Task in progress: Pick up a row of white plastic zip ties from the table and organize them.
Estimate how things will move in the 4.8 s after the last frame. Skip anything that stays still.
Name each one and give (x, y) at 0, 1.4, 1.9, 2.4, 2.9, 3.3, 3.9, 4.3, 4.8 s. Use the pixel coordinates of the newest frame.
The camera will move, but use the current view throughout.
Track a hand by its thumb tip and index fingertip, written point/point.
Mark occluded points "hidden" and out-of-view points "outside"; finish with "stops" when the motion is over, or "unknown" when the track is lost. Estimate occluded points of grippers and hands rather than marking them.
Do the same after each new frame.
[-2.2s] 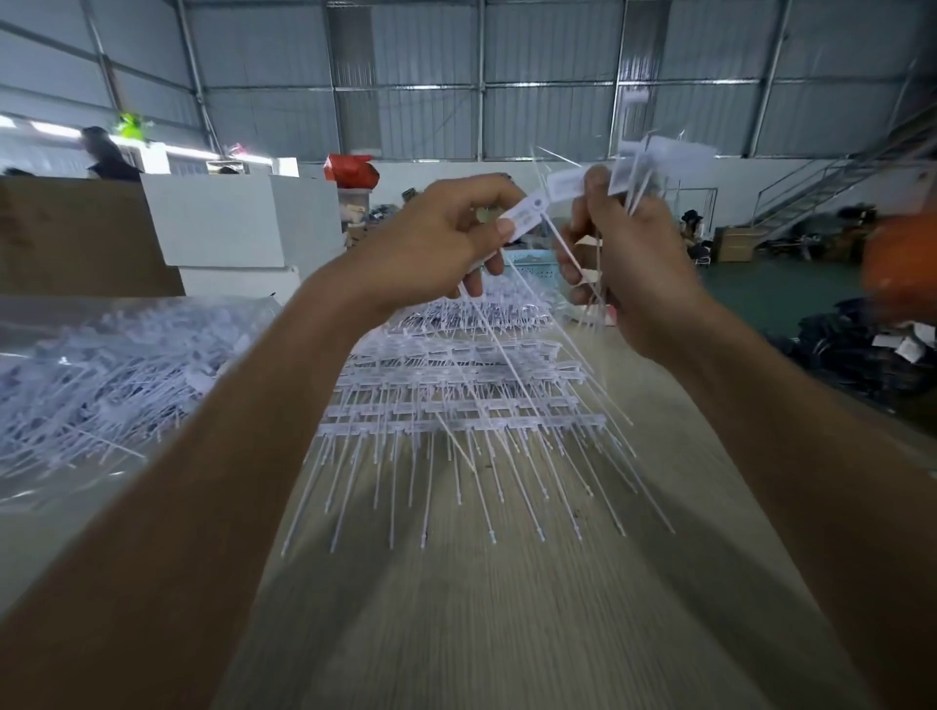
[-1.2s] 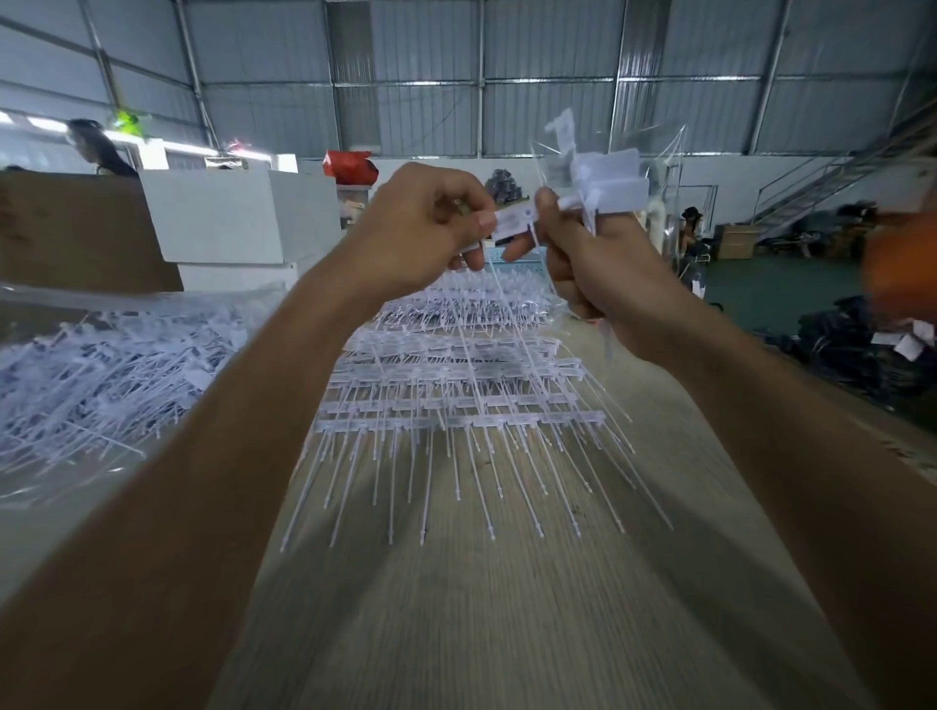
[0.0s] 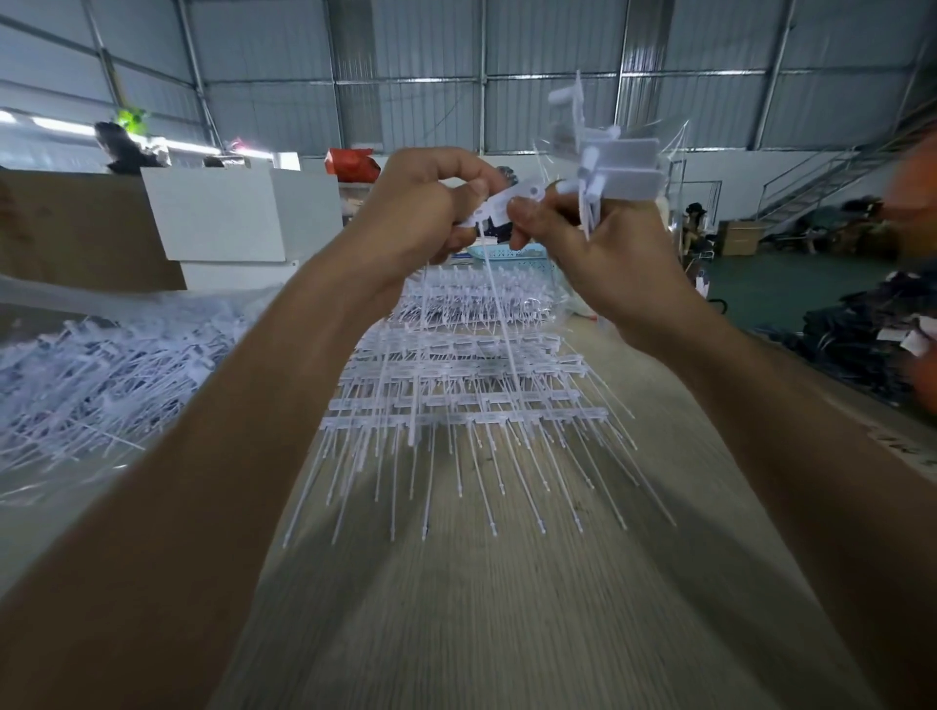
bunch of white zip ties: (586, 183) (595, 182) (569, 193) (562, 191) (564, 192) (585, 178) (579, 171) (530, 207) (526, 218)
left hand: (475, 192)/(500, 204) (504, 227)/(519, 235) (510, 184)/(498, 205) (527, 181)/(527, 198) (495, 227)/(510, 198) (511, 187)/(488, 216) (489, 176)/(483, 218) (450, 219)/(469, 238) (466, 215)/(465, 247)
right hand: (520, 204)/(522, 229) (571, 187)/(554, 207) (530, 200)/(527, 248) (520, 209)/(513, 258) (512, 218)/(513, 228) (535, 194)/(533, 204) (520, 213)/(535, 220) (532, 227)/(509, 223) (526, 234)/(508, 233)

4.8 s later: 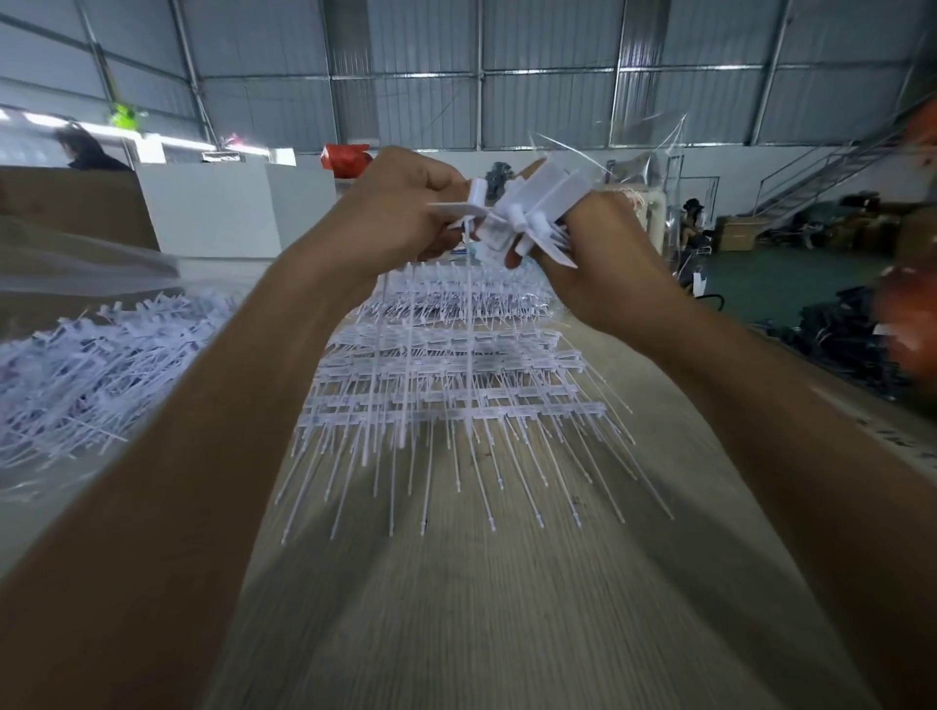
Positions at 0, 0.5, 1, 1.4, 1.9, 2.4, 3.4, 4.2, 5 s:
bunch of white zip ties: (524, 212) (525, 189) (561, 162) (571, 159) (599, 162) (545, 188) (564, 173) (536, 195) (513, 224)
left hand: (464, 210)/(463, 242) (462, 192)/(468, 218) (494, 170)/(494, 192) (505, 160)/(510, 162) (490, 160)/(500, 171) (500, 132)/(503, 174) (473, 171)/(469, 208) (450, 201)/(467, 225) (465, 250)/(477, 247)
right hand: (525, 228)/(506, 227) (527, 217)/(514, 204) (535, 190)/(522, 187) (513, 193)/(518, 180) (564, 157)/(535, 224) (485, 217)/(480, 216) (528, 194)/(525, 206) (542, 203)/(528, 214) (535, 241)/(522, 243)

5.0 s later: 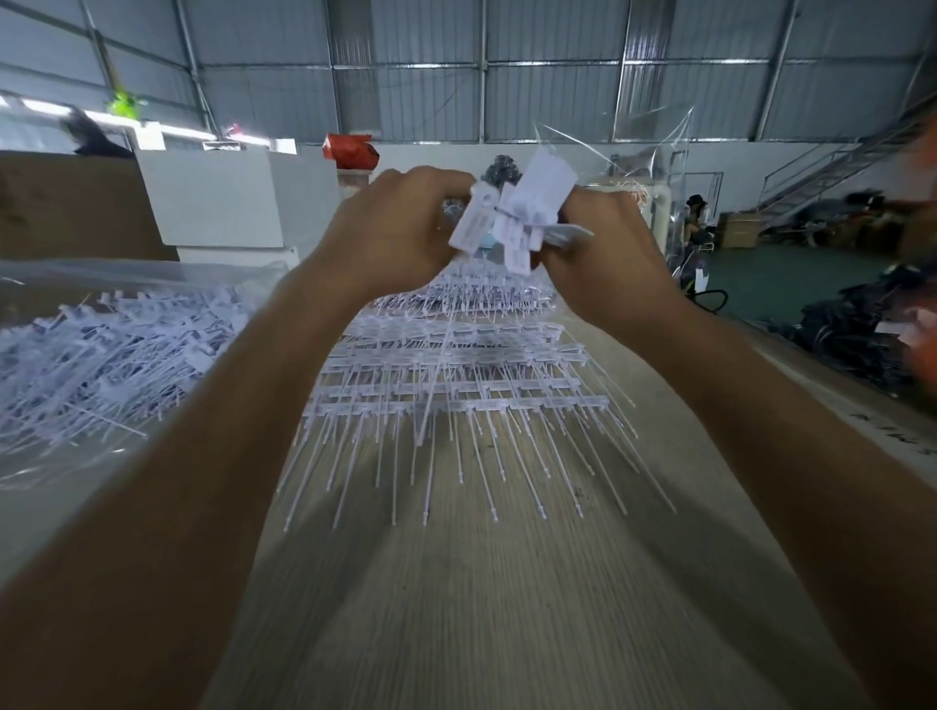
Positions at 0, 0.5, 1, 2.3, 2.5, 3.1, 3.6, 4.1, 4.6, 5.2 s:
bunch of white zip ties: (518, 214) (546, 206) (564, 206) (532, 191) (530, 207) (544, 206) (596, 148) (596, 157) (565, 179) (556, 186)
left hand: (470, 239)/(481, 236) (518, 220)/(535, 220) (527, 214)/(536, 237) (461, 192)/(493, 193) (464, 198)/(493, 193) (480, 173)/(500, 172) (504, 171)/(507, 177) (510, 197)/(506, 199) (502, 182)/(505, 188) (505, 185)/(510, 185)
right hand: (540, 231)/(527, 233) (512, 242)/(516, 223) (547, 222)/(532, 262) (539, 200)/(525, 207) (553, 202)/(534, 233) (561, 212)/(527, 227) (554, 166)/(553, 147) (537, 186)/(536, 201) (520, 203)/(517, 221) (531, 211)/(511, 242)

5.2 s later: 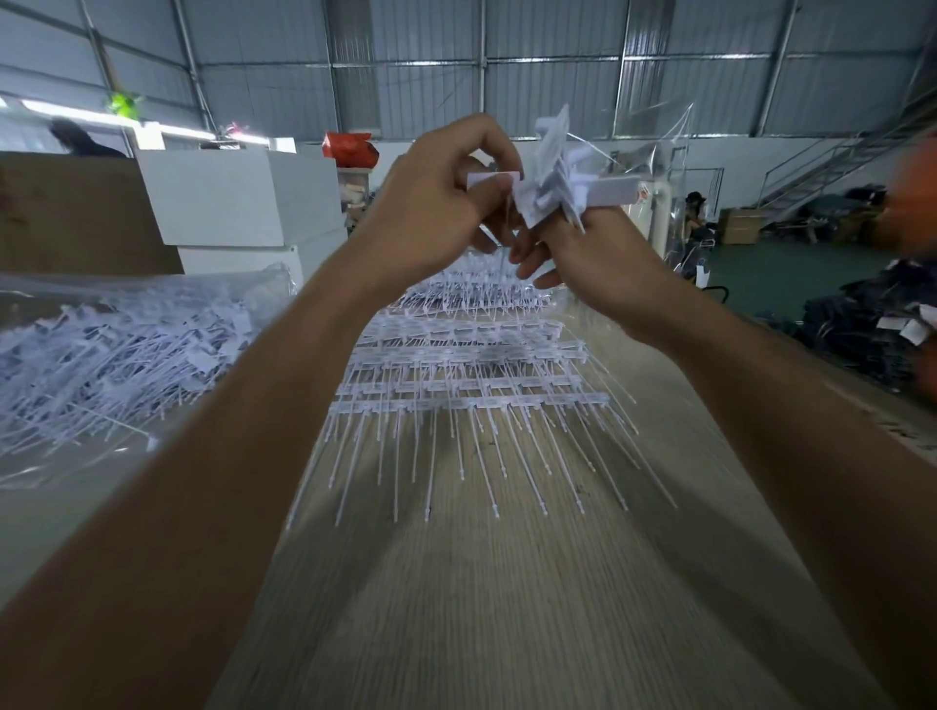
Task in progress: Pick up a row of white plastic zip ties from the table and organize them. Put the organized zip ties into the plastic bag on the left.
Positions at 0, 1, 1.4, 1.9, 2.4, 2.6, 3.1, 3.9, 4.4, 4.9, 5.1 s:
bunch of white zip ties: (556, 183) (602, 163) (654, 176) (630, 213) (610, 208) (586, 195) (464, 246) (100, 398) hidden hidden hidden
left hand: (505, 182)/(510, 182) (478, 178)/(501, 140) (610, 259)/(606, 301) (591, 274)/(582, 300) (557, 253)/(560, 276) (531, 238)/(547, 252) (413, 296)/(400, 329) (100, 444)/(110, 453) unknown
right hand: (531, 207)/(511, 239) (539, 175)/(540, 201) (626, 123)/(586, 157) (582, 166)/(565, 214) (553, 189)/(529, 225) (546, 220)/(522, 234) (583, 373)/(583, 364) (577, 375)/(572, 386) (576, 375)/(577, 391) (582, 377)/(580, 393) (596, 371)/(586, 380)

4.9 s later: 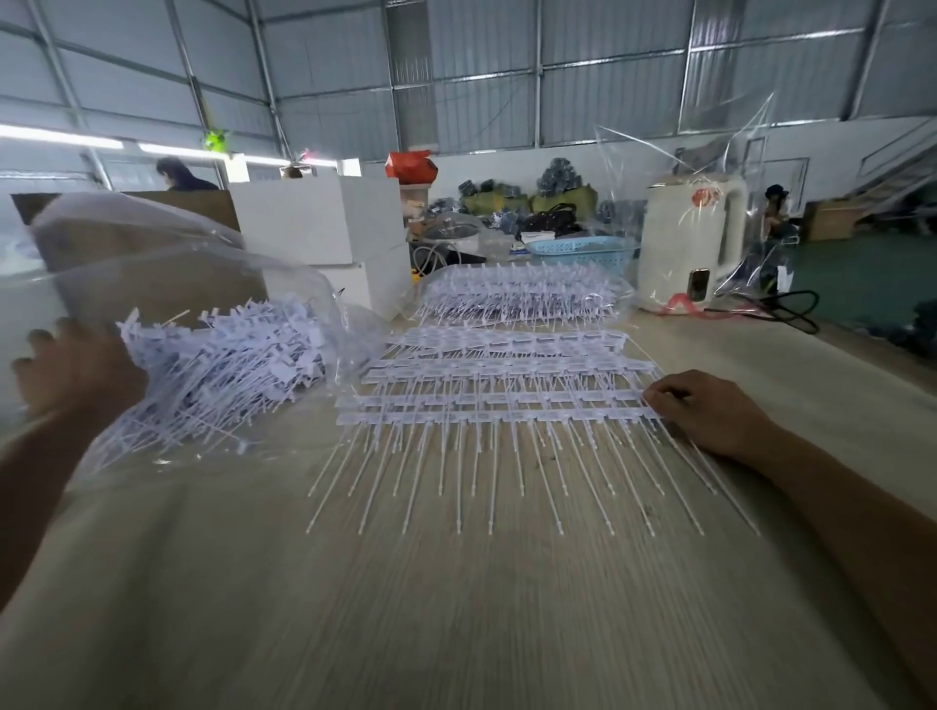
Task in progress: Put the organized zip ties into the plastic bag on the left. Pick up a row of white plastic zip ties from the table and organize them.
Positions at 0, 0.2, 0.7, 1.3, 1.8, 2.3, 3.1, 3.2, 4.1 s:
row of white zip ties: hidden hidden (515, 366) (508, 368) (554, 280) (530, 248) (516, 314) (517, 315) (518, 307)
left hand: (139, 344)/(122, 350) (161, 296)/(154, 308) (492, 344)/(500, 331) (476, 370)/(480, 361) (529, 268)/(532, 255) (519, 234)/(538, 221) (580, 262)/(568, 299) (576, 249)/(555, 296) (564, 249)/(531, 292)
right hand: (647, 393)/(646, 410) (663, 386)/(652, 395) (680, 391)/(666, 384) (674, 383)/(663, 382) (744, 306)/(713, 329) (717, 272)/(688, 290) (612, 260)/(596, 251) (603, 270)/(588, 268) (594, 290)/(588, 287)

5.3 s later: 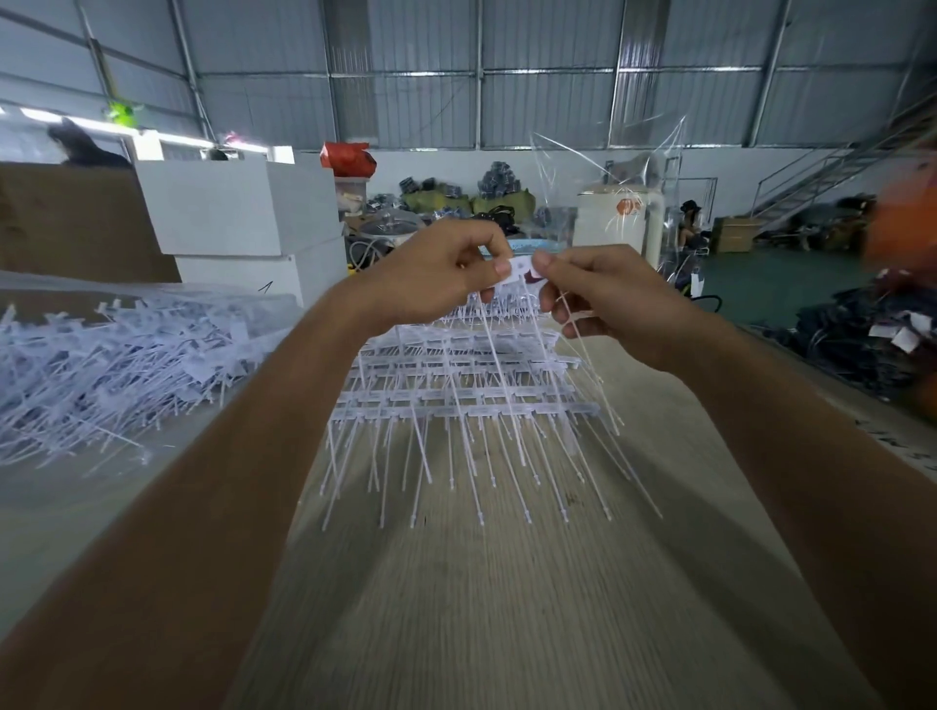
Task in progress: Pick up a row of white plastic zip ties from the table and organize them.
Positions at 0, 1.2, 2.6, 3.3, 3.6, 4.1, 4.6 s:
row of white zip ties: (461, 305) (439, 313) (439, 292) (439, 295) (439, 293) (445, 293) (445, 285)
left hand: (510, 262)/(507, 279) (496, 284)/(518, 285) (485, 244)/(473, 288) (481, 249)/(459, 280) (486, 250)/(470, 289) (496, 237)/(465, 273) (514, 214)/(482, 255)
right hand: (533, 261)/(529, 288) (549, 248)/(531, 256) (501, 270)/(514, 276) (503, 266)/(505, 265) (506, 261)/(502, 259) (502, 257)/(518, 281) (573, 247)/(574, 271)

